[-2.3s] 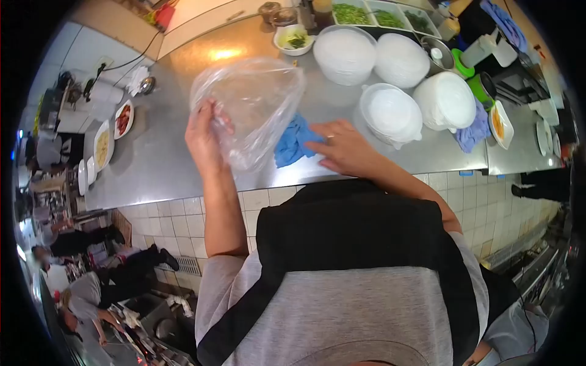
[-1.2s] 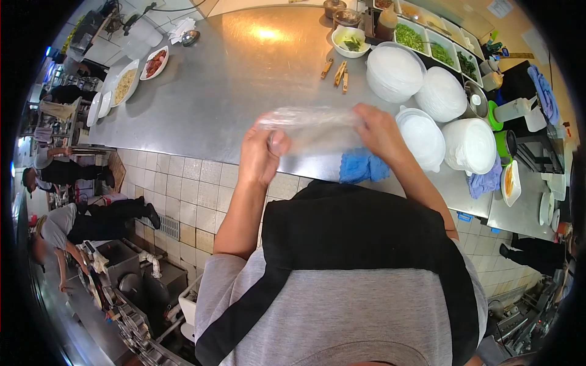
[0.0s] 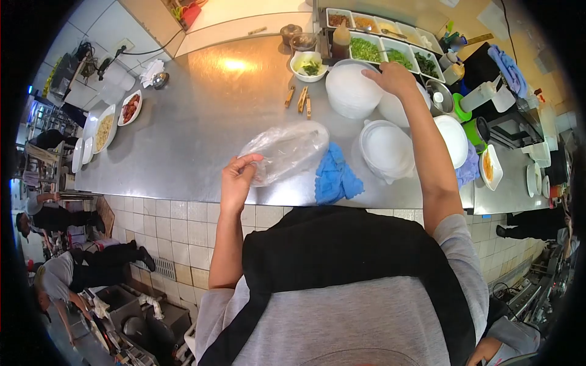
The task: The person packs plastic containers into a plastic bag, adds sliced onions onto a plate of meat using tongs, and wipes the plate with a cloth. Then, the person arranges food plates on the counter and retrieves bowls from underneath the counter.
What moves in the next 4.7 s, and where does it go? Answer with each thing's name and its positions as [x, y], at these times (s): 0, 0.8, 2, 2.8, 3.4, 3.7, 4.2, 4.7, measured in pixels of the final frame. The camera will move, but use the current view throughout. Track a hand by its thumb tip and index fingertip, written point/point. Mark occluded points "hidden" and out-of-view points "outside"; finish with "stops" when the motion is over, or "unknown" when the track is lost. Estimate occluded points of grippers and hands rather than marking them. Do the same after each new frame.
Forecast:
clear plastic bag: [286, 152] [340, 140] [304, 151] [329, 126] [328, 122] [309, 143] stops
stack of white plastic containers: [352, 90] [353, 88] [327, 116] [314, 122] [311, 117] [298, 143] stops
stack of translucent plastic lids: hidden hidden hidden [336, 94] [336, 94] [336, 94] [336, 94] [349, 101]
left hand: [254, 165]/[260, 158] [347, 86]/[336, 116] [301, 132]/[303, 118] [330, 187]/[352, 172] [293, 134]/[297, 129] [321, 190]/[323, 183] [269, 138]/[277, 126] [266, 144]/[275, 131]
right hand: [364, 74]/[383, 72] [352, 79]/[369, 80] [350, 106]/[346, 90] [325, 129]/[333, 97] [351, 121]/[335, 117] [310, 131]/[313, 125] [312, 125]/[323, 124] [343, 99]/[336, 70]

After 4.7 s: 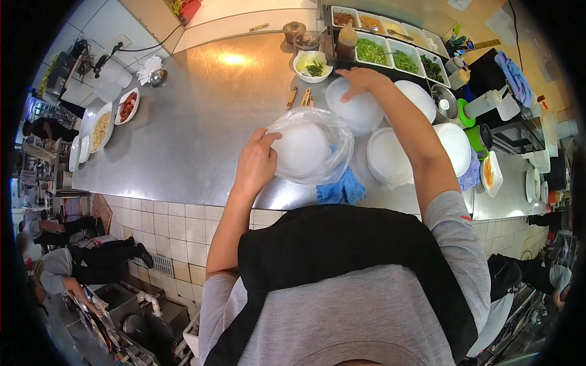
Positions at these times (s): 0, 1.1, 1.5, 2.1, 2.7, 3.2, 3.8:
clear plastic bag: [309, 145] [311, 144] [307, 143] [294, 150] [305, 122] [314, 120] [302, 114]
stack of white plastic containers: [303, 150] [305, 151] [300, 149] hidden hidden [307, 123] [307, 123]
stack of translucent plastic lids: [354, 106] [346, 116] [356, 83] [292, 154] [303, 139] [308, 119] [308, 119]
left hand: [269, 150]/[278, 137] [296, 161]/[290, 147] [274, 145]/[276, 126] [267, 147]/[281, 115] [264, 138]/[275, 104] [281, 130]/[287, 99] [405, 108]/[384, 99]
right hand: [348, 103]/[341, 71] [346, 112]/[347, 91] [381, 91]/[380, 61] [296, 151]/[301, 129] [306, 113]/[326, 101] [426, 87]/[434, 87] [423, 106]/[434, 95]

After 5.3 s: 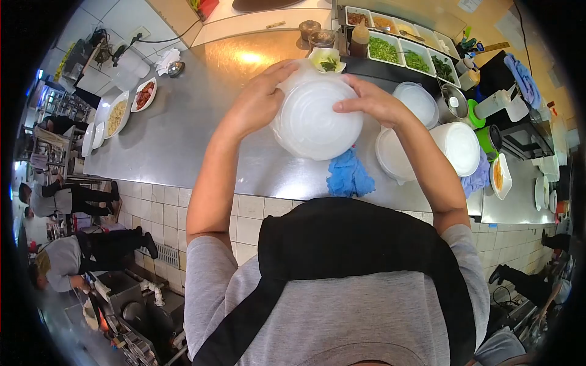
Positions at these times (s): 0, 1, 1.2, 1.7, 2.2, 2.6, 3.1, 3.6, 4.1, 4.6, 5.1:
clear plastic bag: [309, 108] [324, 91] [320, 88] [310, 89] [308, 92] [303, 95] [302, 96] [312, 83] [420, 73] [438, 86] [435, 82]
stack of white plastic containers: [319, 116] [320, 95] [320, 95] [320, 95] [320, 95] [320, 95] hidden hidden hidden hidden hidden
stack of translucent plastic lids: [417, 104] [417, 104] [415, 106] [403, 101] [368, 111] [380, 82] [307, 93] [315, 87] [431, 83] hidden hidden
left hand: [279, 91]/[298, 66] [271, 80]/[283, 51] [263, 77]/[273, 44] [256, 88]/[263, 57] [251, 91]/[256, 59] [250, 90]/[256, 57] [267, 89]/[279, 51] [261, 44]/[273, 17] outside [442, 46]/[445, 35] [389, 65]/[382, 52]
right hand: [335, 108]/[328, 85] [407, 59]/[404, 63] [415, 98]/[423, 86] [400, 93]/[417, 86] [360, 105]/[376, 93] [385, 73]/[392, 63] [303, 83]/[306, 55] [352, 81]/[359, 71] [489, 65]/[491, 65] [472, 89]/[468, 79] [492, 145]/[496, 139]

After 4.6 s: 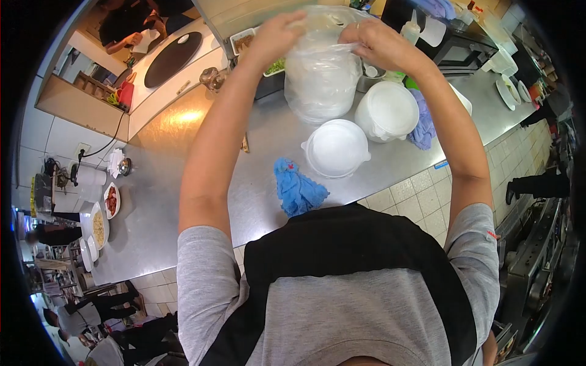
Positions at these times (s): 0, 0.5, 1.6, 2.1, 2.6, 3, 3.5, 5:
clear plastic bag: [322, 69] [321, 65] [321, 65] [326, 63] [408, 91] [396, 86] [392, 83] [392, 83]
short stack of white tabbed lids: [336, 148] [336, 148] [336, 148] [336, 148] [336, 148] [336, 148] [336, 148] [301, 165]
tall stack of white tabbed lids: [386, 111] [386, 111] [386, 111] [386, 111] [386, 111] [386, 111] [328, 156] [329, 84]
blue cloth: [298, 188] [298, 188] [298, 188] [298, 188] [298, 188] [298, 188] [298, 188] [259, 195]
left hand: [301, 30]/[303, 15] [266, 82]/[258, 72] [271, 102]/[270, 103] [304, 79]/[311, 90] [371, 91]/[374, 100] [315, 83]/[315, 85] [312, 172]/[289, 147] [246, 166]/[244, 152]
right hand: [355, 49]/[344, 42] [416, 87]/[420, 77] [352, 108]/[362, 96] [344, 125]/[364, 93] [389, 141]/[416, 123] [393, 137]/[417, 119] [355, 169]/[363, 144] [298, 155]/[289, 136]

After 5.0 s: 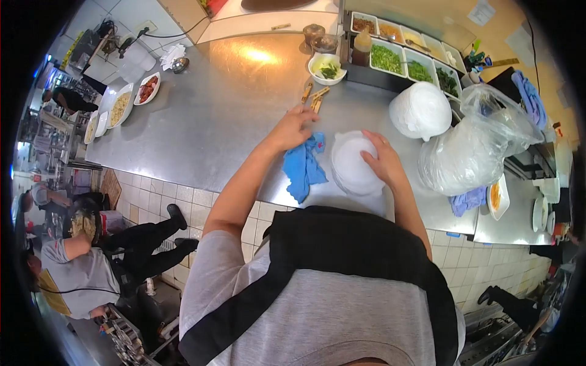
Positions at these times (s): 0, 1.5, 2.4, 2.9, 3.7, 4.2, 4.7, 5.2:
clear plastic bag: [472, 146] [472, 146] [472, 146] [472, 146] [472, 146] [472, 146] [471, 149] [454, 171]
short stack of white tabbed lids: [358, 163] [340, 165] [336, 158] [340, 170] [349, 162] stops
blue cloth: [304, 166] [264, 130] stops
white plate of meat: [147, 89] [147, 89] [147, 89] [147, 89] [149, 89] [171, 105] [195, 126] [198, 128]
left hand: [310, 133]/[315, 119] [294, 146]/[286, 125] [317, 145]/[320, 138] [281, 136]/[279, 126] [151, 91]/[157, 92] [165, 120]/[173, 120] [187, 147]/[194, 146] [191, 150]/[198, 149]
right hand: [364, 153]/[366, 132] [353, 148]/[358, 133] [362, 139]/[361, 132] [361, 146]/[359, 138] [406, 163]/[412, 155] [553, 132]/[557, 137] [509, 114]/[503, 107] [459, 153]/[458, 146]

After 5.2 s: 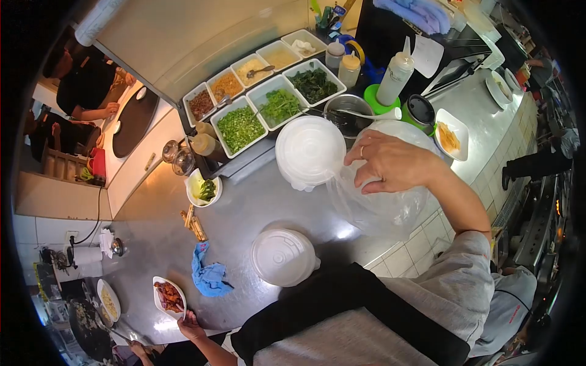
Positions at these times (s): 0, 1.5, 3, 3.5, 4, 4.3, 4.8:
clear plastic bag: [385, 181] [373, 175] stops
white plate of meat: [169, 297] [177, 305] [196, 311] stops
metal tongs: hidden [192, 303] [198, 326] [214, 303] [212, 312] [205, 317] [217, 304]
red onion slice: hidden hidden hidden [216, 287] [214, 293] [208, 298] [207, 299]
left hand: [179, 317]/[183, 311] [184, 316]/[181, 306] [195, 308]/[190, 290] stops
right hand: [368, 193]/[363, 184] [199, 298]/[196, 293] [211, 324]/[200, 324] [226, 303]/[220, 299] [235, 318]/[219, 314] [222, 320]/[210, 317] [230, 309]/[225, 301]

